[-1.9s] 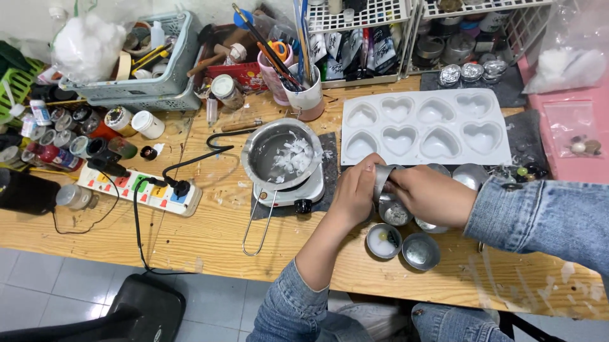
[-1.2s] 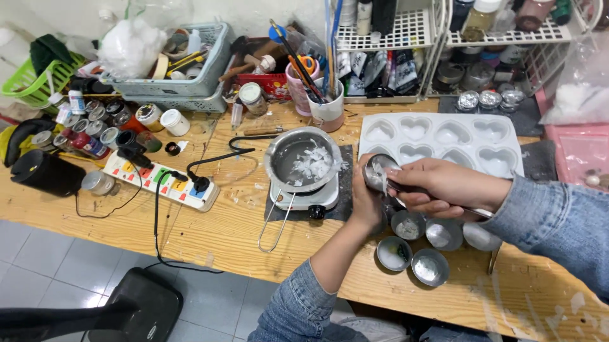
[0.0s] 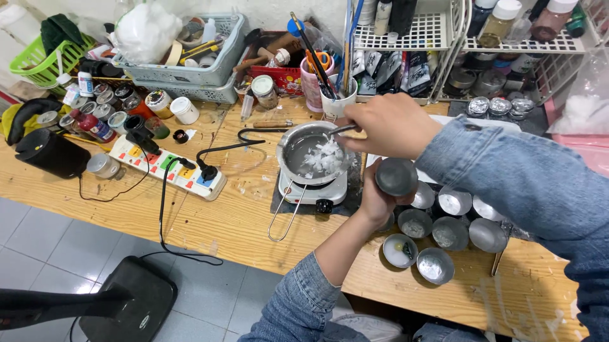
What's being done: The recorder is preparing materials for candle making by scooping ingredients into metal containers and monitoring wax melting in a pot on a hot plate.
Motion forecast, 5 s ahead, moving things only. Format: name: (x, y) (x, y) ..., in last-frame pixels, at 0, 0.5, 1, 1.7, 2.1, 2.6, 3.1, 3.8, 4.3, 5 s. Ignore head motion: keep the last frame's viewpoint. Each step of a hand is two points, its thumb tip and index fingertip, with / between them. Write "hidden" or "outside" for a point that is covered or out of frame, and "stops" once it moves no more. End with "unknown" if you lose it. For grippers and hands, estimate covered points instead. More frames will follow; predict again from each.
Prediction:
metal spoon: (346, 128) (447, 177) (436, 194) (424, 211) (439, 214) (440, 206) (446, 207) (453, 208) (442, 212) (454, 215)
small metal tin cup: (396, 177) (402, 191) (409, 198) (415, 200) (409, 192) (418, 179) (417, 198) (421, 182) (418, 189) (424, 188)
left hand: (376, 157)/(409, 171) (381, 167)/(413, 182) (394, 178)/(413, 188) (400, 179)/(423, 189) (392, 185)/(413, 174) (399, 170)/(416, 163) (409, 176)/(413, 192) (408, 181)/(425, 167) (408, 173)/(425, 179) (409, 181)/(429, 173)
right hand: (343, 144)/(351, 122) (467, 185)/(447, 164) (438, 209)/(437, 200) (414, 204)/(421, 224) (415, 196)/(415, 212) (418, 183)/(417, 203) (416, 203)/(425, 207) (425, 189)/(427, 202) (416, 190)/(415, 208) (426, 192)/(430, 206)

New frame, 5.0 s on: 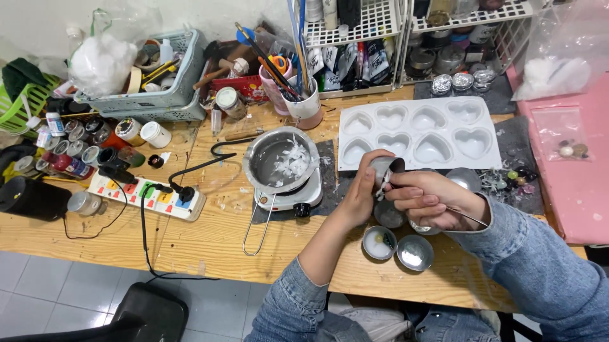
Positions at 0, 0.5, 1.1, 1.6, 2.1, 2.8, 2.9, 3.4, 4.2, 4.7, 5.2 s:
metal spoon: (421, 195) (404, 176) (294, 142) (317, 170) (297, 143) (429, 154) (425, 156) (402, 181) (393, 183) (388, 187) (353, 148)
small metal tin cup: (385, 173) (372, 162) hidden hidden (369, 174) (381, 176) (388, 178) (386, 181) (387, 188) (386, 186) (372, 179)
left hand: (368, 169)/(390, 157) (352, 169)/(367, 153) (350, 157)/(379, 158) (361, 163)/(369, 150) (348, 156)/(374, 149) (357, 162)/(383, 157) (364, 162)/(390, 160) (362, 164)/(387, 167) (372, 171)/(391, 178) (369, 169)/(389, 173) (349, 167)/(376, 177)
right hand: (391, 177)/(395, 190) (387, 151)/(395, 173) (290, 160)/(295, 125) (312, 194)/(321, 168) (293, 154)/(295, 143) (414, 170)/(413, 153) (411, 172)/(411, 157) (429, 189)/(419, 172) (405, 199)/(400, 192) (386, 188)/(390, 198) (347, 148)/(362, 169)

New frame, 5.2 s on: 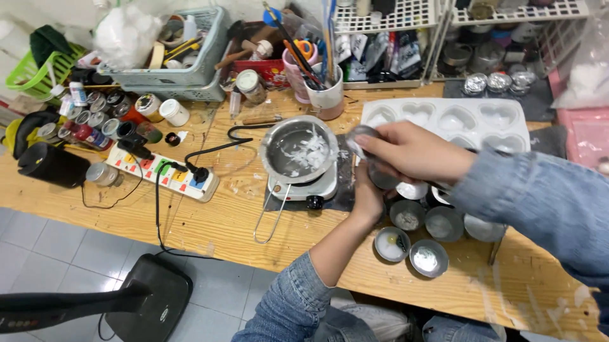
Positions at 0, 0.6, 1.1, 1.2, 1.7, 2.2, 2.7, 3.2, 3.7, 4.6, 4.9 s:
metal spoon: (366, 141) (327, 118) (404, 172) (398, 168) (391, 181) (399, 182) (406, 183) (413, 184) (355, 128) (328, 119) (390, 135)
small metal tin cup: (383, 174) (386, 167) (391, 177) (391, 178) (391, 179) (403, 197) (407, 202) (405, 181) (394, 170) stops
left hand: (361, 160)/(387, 172) (361, 148)/(389, 152) (363, 158)/(396, 159) (369, 166)/(396, 159) (371, 161)/(399, 164) (398, 168)/(411, 186) (402, 176)/(408, 186) (389, 161)/(407, 171) (371, 151)/(393, 157) (370, 150)/(391, 153) (367, 150)/(401, 158)
right hand: (361, 140)/(374, 162) (322, 130)/(327, 113) (436, 185)/(427, 171) (424, 182)/(424, 174) (413, 189)/(409, 179) (412, 203)/(416, 199) (420, 215)/(420, 205) (402, 187)/(416, 203) (347, 132)/(361, 141) (327, 138)/(338, 111) (403, 142)/(395, 120)

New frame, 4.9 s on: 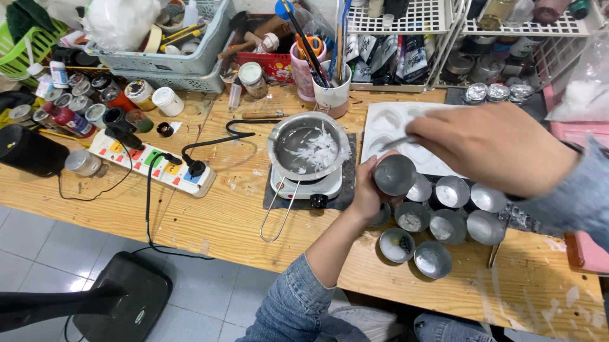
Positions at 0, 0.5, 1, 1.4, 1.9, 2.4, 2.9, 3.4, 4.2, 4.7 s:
metal spoon: (403, 142) (415, 176) (411, 183) (409, 187) (406, 192) (371, 141) (331, 127) (388, 135) (402, 174) (408, 191)
small metal tin cup: (394, 175) (404, 181) (395, 184) (397, 188) (402, 189) (388, 175) (388, 169) (388, 175) (403, 189) (401, 186)
left hand: (370, 156)/(404, 165) (391, 160)/(409, 192) (386, 159)/(400, 183) (385, 166)/(402, 180) (390, 169)/(406, 174) (361, 162)/(389, 170) (361, 151)/(390, 154) (366, 154)/(397, 165) (393, 166)/(400, 187) (385, 167)/(403, 174)
right hand: (417, 149)/(409, 126) (444, 180)/(416, 164) (426, 186)/(408, 170) (418, 198)/(411, 189) (403, 188)/(406, 204) (363, 140)/(370, 163) (332, 146)/(336, 125) (403, 143)/(391, 130) (428, 199)/(428, 192) (403, 193)/(409, 211)

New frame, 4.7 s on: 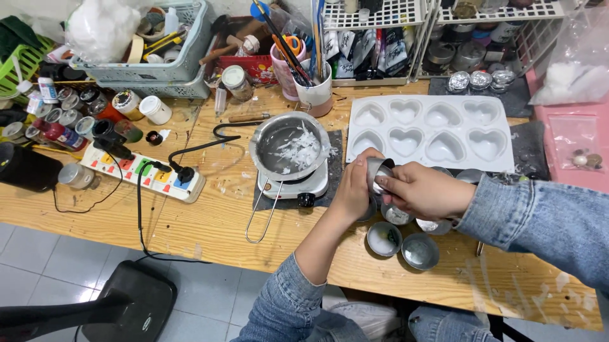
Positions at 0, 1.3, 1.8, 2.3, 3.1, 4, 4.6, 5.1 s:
metal spoon: (388, 181) (351, 113) (453, 170) (462, 168) (478, 160) (468, 167) (459, 163) (463, 160)
small metal tin cup: (380, 176) (359, 168) (417, 192) (429, 177) (372, 176) (374, 171) stops
small metal tin cup with white wax: (368, 209) (368, 209) (368, 209) (368, 209) (368, 209) (366, 210) (437, 191) (438, 177)
left hand: (362, 158)/(382, 163) (338, 153)/(369, 149) (392, 184)/(411, 169) (406, 180)/(409, 158) (358, 169)/(351, 162) (362, 200)/(366, 196) (438, 175)/(447, 165) (440, 167)/(440, 151)
right hand: (383, 183)/(391, 200) (341, 137)/(342, 118) (432, 192)/(434, 173) (441, 176)/(445, 162) (460, 169)/(463, 155) (453, 176)/(452, 160) (451, 175)/(430, 179) (446, 171)/(435, 171)

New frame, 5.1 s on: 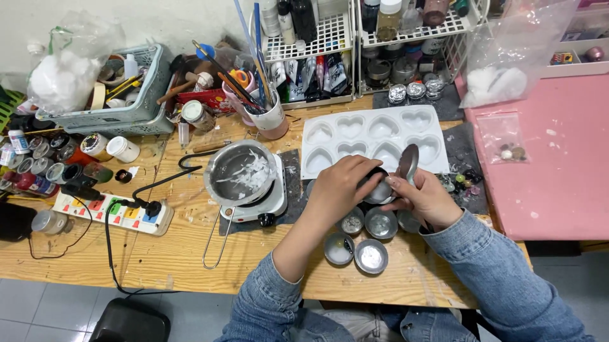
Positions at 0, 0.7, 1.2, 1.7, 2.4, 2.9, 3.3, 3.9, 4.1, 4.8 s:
metal spoon: (409, 167) (475, 133) (515, 137) (472, 148) (454, 160) (457, 158) (448, 157) (530, 132) (515, 132) (425, 162)
small metal tin cup with white wax: (379, 187) (435, 147) (473, 145) (431, 164) (414, 174) (417, 167) (408, 171) (484, 139) (468, 143) (392, 181)
small black bead: hidden (435, 145) (475, 144) (435, 158) hidden hidden (414, 187) hidden hidden hidden
left hand: (379, 178)/(378, 163) (373, 161)/(376, 149) (456, 183)/(460, 172) (403, 159)/(408, 143) (416, 197)/(422, 167) (414, 192)/(420, 176) (411, 195)/(407, 181) (431, 190)/(433, 182) (455, 188)/(463, 178) (373, 183)/(400, 157)
right hand: (395, 179)/(387, 180) (464, 138)/(441, 130) (513, 136)/(480, 135) (456, 158)/(448, 152) (438, 171)/(431, 169) (440, 166)/(433, 169) (430, 170)/(421, 167) (521, 132)/(483, 127) (506, 138)/(476, 132) (417, 173)/(402, 162)

